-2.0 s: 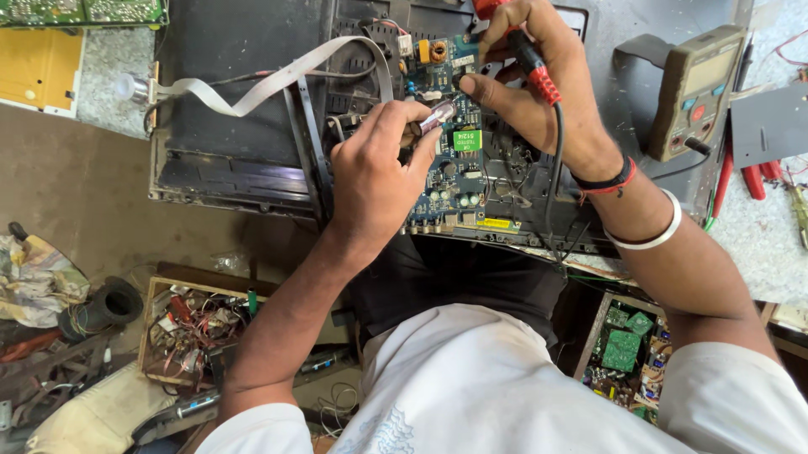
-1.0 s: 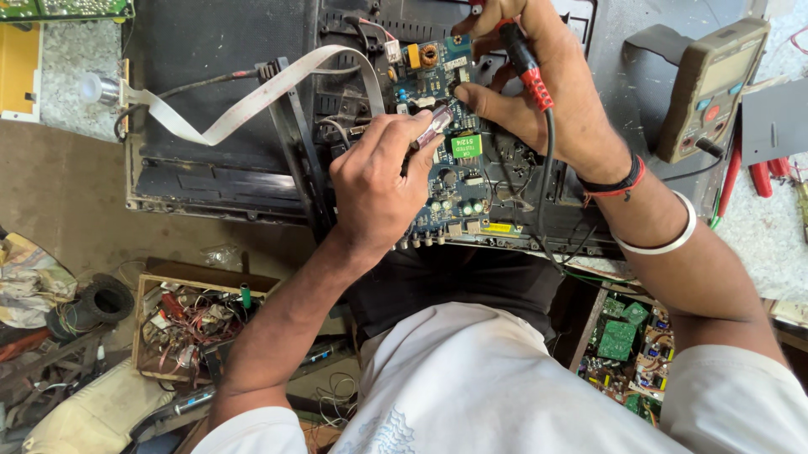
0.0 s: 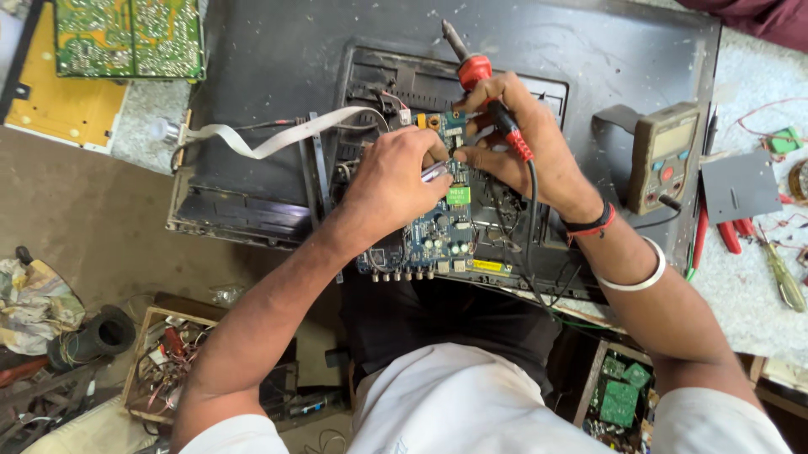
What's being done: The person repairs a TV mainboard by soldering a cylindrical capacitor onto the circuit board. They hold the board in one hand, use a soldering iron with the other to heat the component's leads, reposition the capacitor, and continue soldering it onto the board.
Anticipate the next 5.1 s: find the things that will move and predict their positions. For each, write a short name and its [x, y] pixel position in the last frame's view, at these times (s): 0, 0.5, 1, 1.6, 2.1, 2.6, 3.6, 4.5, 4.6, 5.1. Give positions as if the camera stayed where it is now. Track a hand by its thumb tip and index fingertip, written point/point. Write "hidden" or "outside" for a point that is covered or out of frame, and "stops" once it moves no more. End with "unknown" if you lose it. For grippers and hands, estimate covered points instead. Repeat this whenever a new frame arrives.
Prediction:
red and black soldering iron: [490, 98] [490, 104] [500, 114] [500, 93] [494, 91] [488, 96] [489, 94] [476, 92] [476, 92] [468, 96]
purple cylindrical capacitor: [434, 172] [431, 172] [430, 168] [426, 167] stops
blue TV mainboard: [427, 199] [420, 202] [423, 198] [430, 182] [424, 178] [422, 181] stops
left hand: [448, 180]/[437, 162] [434, 189]/[440, 159] [423, 187]/[442, 149] [429, 178]/[414, 113] [435, 167]/[427, 149] [433, 168]/[425, 156] [438, 167]/[433, 153] stops
right hand: [459, 157]/[475, 111] [459, 157]/[472, 115] [458, 153]/[477, 116] [459, 146]/[488, 103] [457, 146]/[483, 100] [451, 153]/[479, 103] [449, 148]/[466, 92] [441, 148]/[452, 95] stops

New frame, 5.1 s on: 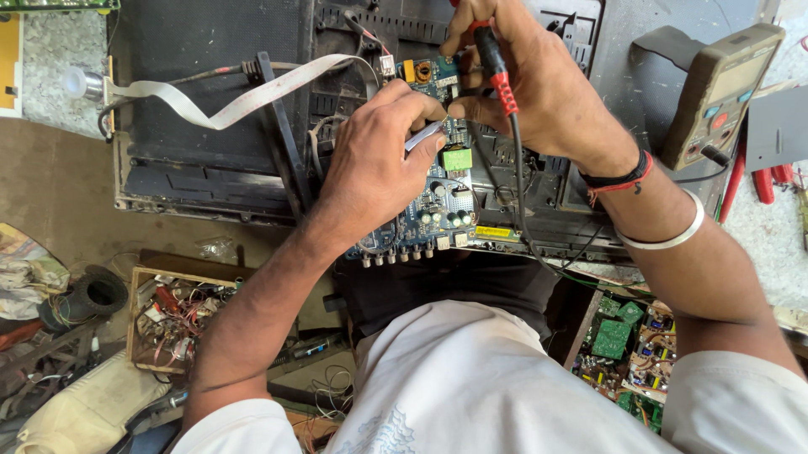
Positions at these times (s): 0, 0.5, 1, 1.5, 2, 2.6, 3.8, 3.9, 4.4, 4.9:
red and black soldering iron: [485, 43] [518, 69] [791, 173] outside hidden hidden hidden hidden hidden hidden
purple cylindrical capacitor: [424, 135] [435, 131] [414, 144] [406, 169] [434, 182] [425, 144] [421, 126] stops
blue TV mainboard: [423, 161] [433, 155] [425, 171] [412, 199] [442, 212] [431, 170] [430, 144] stops
left hand: [442, 141]/[437, 116] [429, 156]/[421, 131] [409, 161]/[409, 135] [396, 195]/[398, 184] [430, 199]/[432, 187] [423, 158]/[415, 136] [423, 142]/[412, 116] stops
right hand: [447, 120]/[457, 46] [472, 100]/[498, 71] outside/[798, 171] outside outside [448, 134]/[448, 118] [470, 102]/[454, 87] [470, 110]/[452, 98] [471, 104]/[445, 96] [465, 112]/[442, 104]

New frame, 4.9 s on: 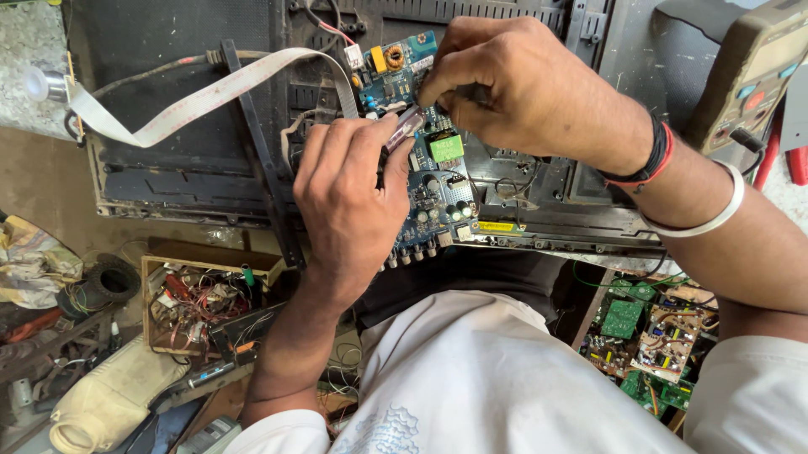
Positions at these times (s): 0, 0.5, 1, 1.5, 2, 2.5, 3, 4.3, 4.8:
purple cylindrical capacitor: [403, 129] [403, 128] [406, 125] [413, 130] [409, 135] [410, 133] [410, 129] [406, 164] [396, 156]
blue TV mainboard: [418, 151] [414, 157] [414, 163] [425, 167] [423, 169] [423, 169] [419, 173] [413, 215] [406, 207]
left hand: [408, 143]/[392, 117] [405, 141]/[393, 114] [409, 138]/[398, 113] [420, 142]/[404, 125] [418, 147]/[403, 130] [421, 143]/[407, 124] [420, 143]/[407, 115] [406, 174]/[407, 153] [393, 171]/[394, 150]
right hand: [454, 108]/[427, 101] [441, 109]/[430, 97] [448, 100]/[427, 91] [455, 100]/[439, 96] [457, 101]/[436, 102] [462, 96]/[433, 104] [507, 80]/[482, 63] outside unknown

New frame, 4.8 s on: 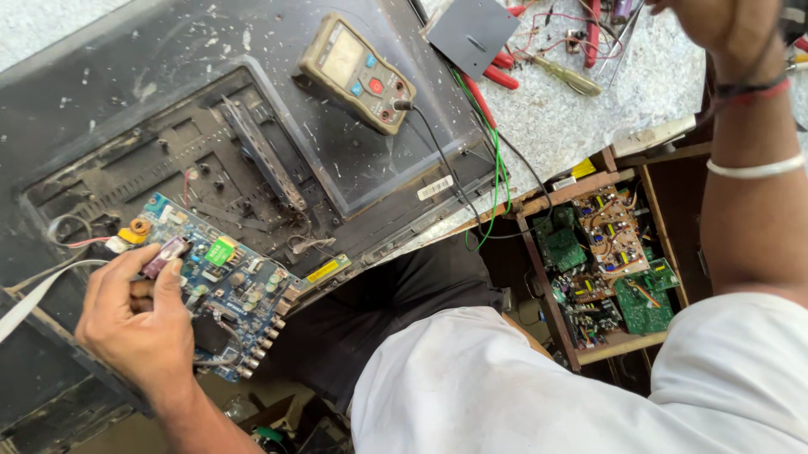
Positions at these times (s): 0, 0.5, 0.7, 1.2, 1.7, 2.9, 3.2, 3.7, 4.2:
red and black soldering iron: [666, 19] outside outside [408, 106] [204, 103] [191, 120] [200, 128] [201, 114] [199, 131]
purple cylindrical capacitor: [164, 257] [158, 255] [156, 251] [140, 247] [139, 226] [148, 223] [145, 225] [144, 220] [139, 220]
blue TV mainboard: [208, 285] [203, 282] [203, 279] [182, 269] [169, 248] [175, 242] stops
left hand: [175, 269]/[152, 255] [170, 259]/[145, 250] [168, 257]/[141, 244] [154, 252]/[123, 239] [158, 231]/[122, 221] [162, 230]/[132, 225] [161, 230]/[131, 225] [158, 226]/[129, 221] [154, 225]/[125, 219]

